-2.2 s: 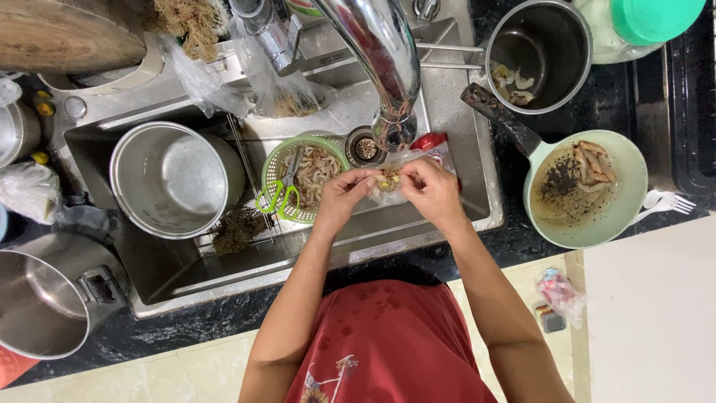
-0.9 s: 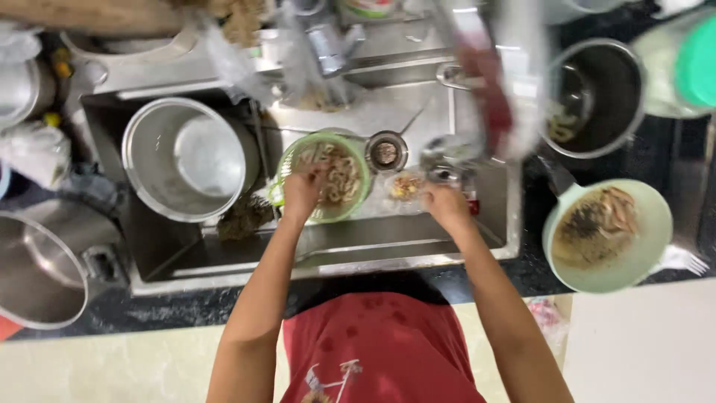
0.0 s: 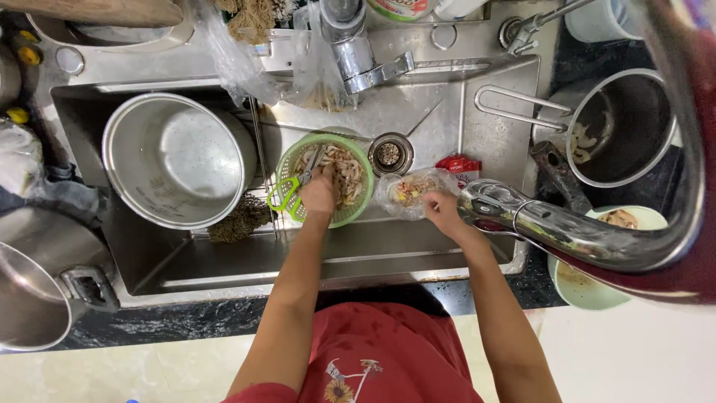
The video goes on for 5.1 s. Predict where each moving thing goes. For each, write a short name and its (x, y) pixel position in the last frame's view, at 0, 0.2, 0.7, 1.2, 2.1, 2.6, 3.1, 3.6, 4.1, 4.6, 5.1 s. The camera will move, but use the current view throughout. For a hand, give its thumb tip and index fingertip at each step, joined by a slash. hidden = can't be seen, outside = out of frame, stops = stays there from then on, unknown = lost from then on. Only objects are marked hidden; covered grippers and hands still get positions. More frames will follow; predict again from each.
green-handled scissors: (296, 185) (296, 185) (296, 185) (296, 185) (296, 185) (296, 185) (296, 185) (296, 185) (296, 185) (299, 171) (321, 185)
small raw shrimp: hidden hidden hidden hidden hidden hidden (322, 183) (323, 192) (324, 201) (252, 210) (268, 202)
left hand: (339, 179)/(331, 171) (335, 178)/(330, 174) (336, 193)/(337, 187) (332, 168)/(330, 163) (341, 178)/(337, 172) (345, 165)/(342, 161) (310, 191)/(314, 179) (310, 197)/(312, 192) (316, 206)/(318, 192) (245, 215)/(246, 204) (266, 202)/(267, 194)
right hand: (425, 209)/(424, 200) (429, 211)/(429, 205) (388, 197)/(388, 192) (420, 200)/(417, 194) (421, 194)/(424, 180) (421, 190)/(418, 181) (342, 197)/(337, 170) (334, 198)/(331, 184) (333, 207)/(329, 196) (297, 188)/(303, 180) (319, 196)/(331, 176)

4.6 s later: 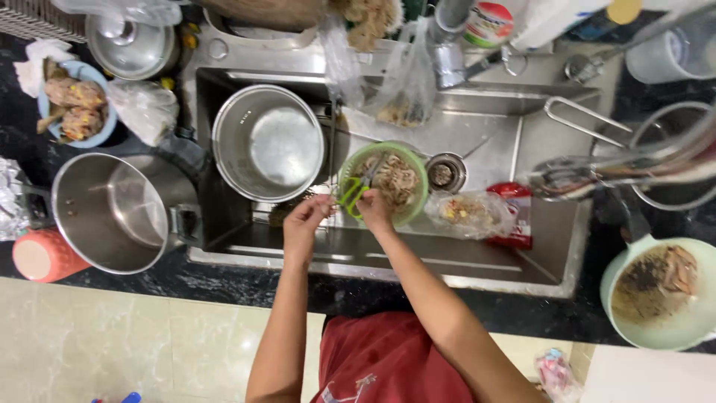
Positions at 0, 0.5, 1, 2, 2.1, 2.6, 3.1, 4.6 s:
green-handled scissors: (361, 187) (382, 201) (486, 266) (498, 278) (499, 277) (491, 283) (505, 257) (469, 254)
small raw shrimp: (332, 203) (345, 199) (452, 203) (469, 232) (469, 232) hidden hidden hidden
left hand: (326, 205)/(327, 196) (344, 199)/(345, 192) (445, 205)/(446, 202) (468, 231)/(469, 228) (467, 231)/(467, 226) (613, 274)/(632, 254) (368, 203)/(368, 198) (372, 170)/(373, 161)
right hand: (357, 201)/(363, 195) (379, 210)/(392, 196) (479, 284)/(481, 263) (498, 281)/(490, 278) (497, 281)/(490, 279) (490, 279)/(488, 272) (494, 275)/(506, 256) (459, 266)/(466, 251)

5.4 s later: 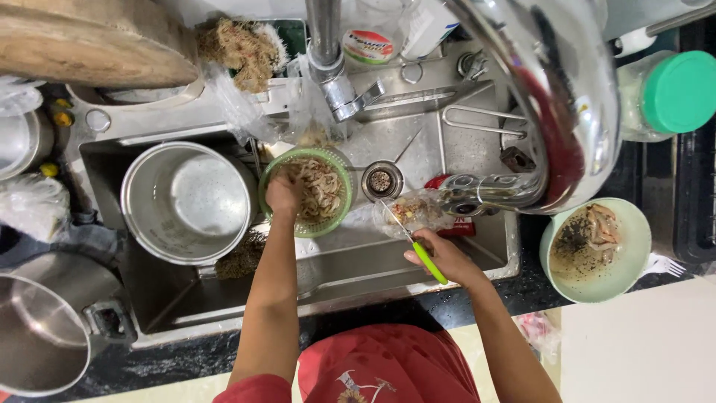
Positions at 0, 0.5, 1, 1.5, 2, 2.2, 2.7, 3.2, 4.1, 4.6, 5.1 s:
green-handled scissors: (414, 243) (449, 392) outside (611, 389) (598, 361) (632, 392) (575, 376) (560, 338) (486, 259) (560, 318) (560, 318)
small raw shrimp: hidden (331, 229) (419, 257) (419, 247) (423, 248) (435, 258) (432, 260) (431, 257) (394, 244) (398, 245) (413, 251)
left hand: (298, 180)/(290, 176) (332, 235)/(329, 228) (419, 261)/(417, 254) (421, 248)/(421, 242) (420, 256)/(421, 248) (425, 265)/(426, 256) (429, 268)/(427, 259) (423, 264)/(428, 255) (392, 250)/(394, 241) (396, 251)/(396, 242) (407, 254)/(405, 247)
right hand: (405, 256)/(412, 242) (392, 295)/(391, 264) (451, 306)/(442, 290) (449, 287)/(447, 282) (450, 274)/(459, 253) (446, 265)/(456, 244) (439, 262)/(446, 241) (462, 261)/(471, 242) (453, 230)/(451, 230) (443, 237)/(442, 228) (420, 259)/(420, 249)

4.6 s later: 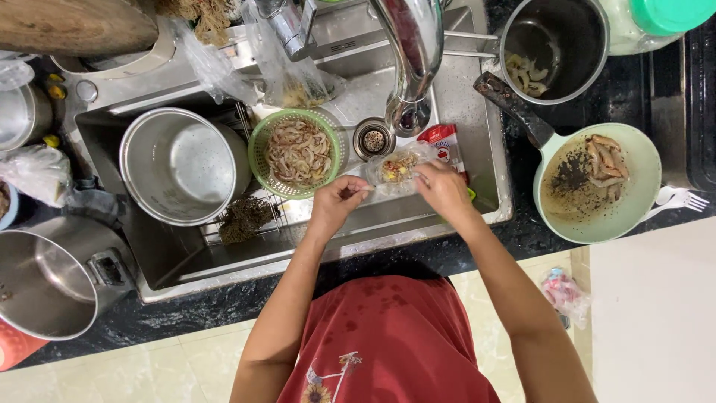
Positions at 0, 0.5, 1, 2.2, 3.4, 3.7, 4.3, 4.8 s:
small raw shrimp: (367, 188) (377, 189) (381, 189) stops
right hand: (419, 181)/(418, 173) (383, 196)/(381, 185) (388, 190)/(390, 183) (388, 189)/(389, 185) (408, 187)/(406, 185) (393, 193)/(392, 183) (397, 189)/(397, 184) (389, 191)/(390, 184)

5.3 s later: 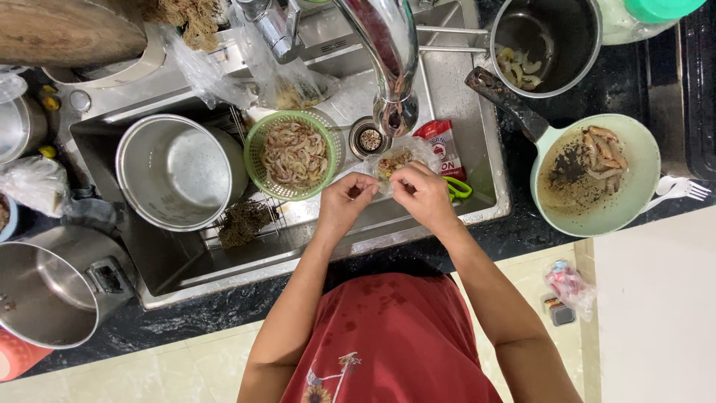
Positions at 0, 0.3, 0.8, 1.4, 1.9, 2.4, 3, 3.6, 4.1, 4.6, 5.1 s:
small raw shrimp: (383, 184) (380, 184) (383, 183) (382, 184) (383, 183) (538, 99) hidden hidden hidden hidden hidden
small raw shrimp: hidden hidden hidden hidden hidden hidden hidden hidden hidden (274, 174) (304, 191)
left hand: (375, 190)/(375, 183) (375, 189)/(375, 182) (376, 189)/(377, 183) (377, 188)/(378, 181) (374, 188)/(377, 181) (518, 117)/(519, 91) (300, 216)/(300, 209) (279, 186)/(277, 181) (287, 176)/(286, 169) (272, 181)/(272, 167) (300, 196)/(298, 187)
right hand: (395, 184)/(395, 180) (389, 185)/(390, 179) (392, 183)/(393, 180) (388, 186)/(390, 180) (398, 183)/(399, 178) (402, 176)/(410, 160) (404, 153)/(404, 146) (396, 138)/(397, 133) (391, 132)/(392, 123) (383, 144)/(383, 138) (308, 197)/(301, 174)

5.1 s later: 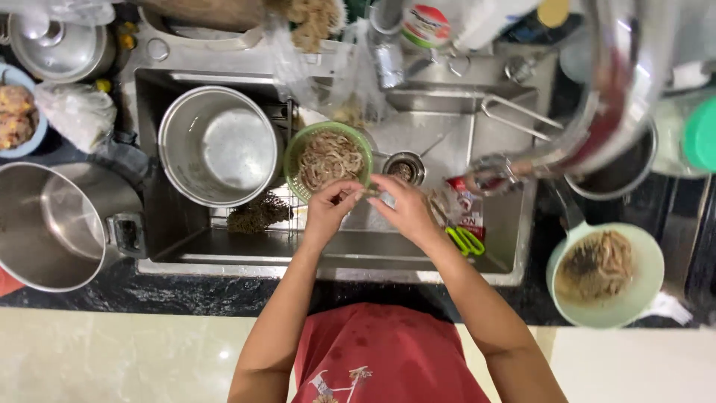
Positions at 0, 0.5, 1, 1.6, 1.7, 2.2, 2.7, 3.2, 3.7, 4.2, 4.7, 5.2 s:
small raw shrimp: (365, 193) (406, 211) (407, 213) (419, 221) (420, 221) (419, 222) (408, 218) (511, 198) hidden hidden hidden hidden
small raw shrimp: hidden hidden hidden hidden hidden hidden hidden hidden hidden hidden (327, 168) (369, 200)
left hand: (360, 195)/(360, 187) (399, 216)/(399, 210) (404, 218)/(406, 211) (412, 226)/(412, 217) (413, 226)/(412, 217) (411, 225)/(409, 218) (402, 221)/(403, 214) (497, 208)/(504, 191) (368, 201)/(368, 194) (316, 164)/(321, 151) (328, 174)/(327, 164) (364, 206)/(361, 194)
right hand: (374, 200)/(375, 176) (414, 216)/(417, 211) (432, 221)/(438, 205) (425, 227)/(427, 219) (425, 227)/(427, 220) (429, 223)/(430, 218) (449, 218)/(448, 215) (428, 219)/(429, 212) (438, 224)/(436, 207) (425, 218)/(424, 211) (409, 203)/(407, 193) (376, 208)/(379, 198)

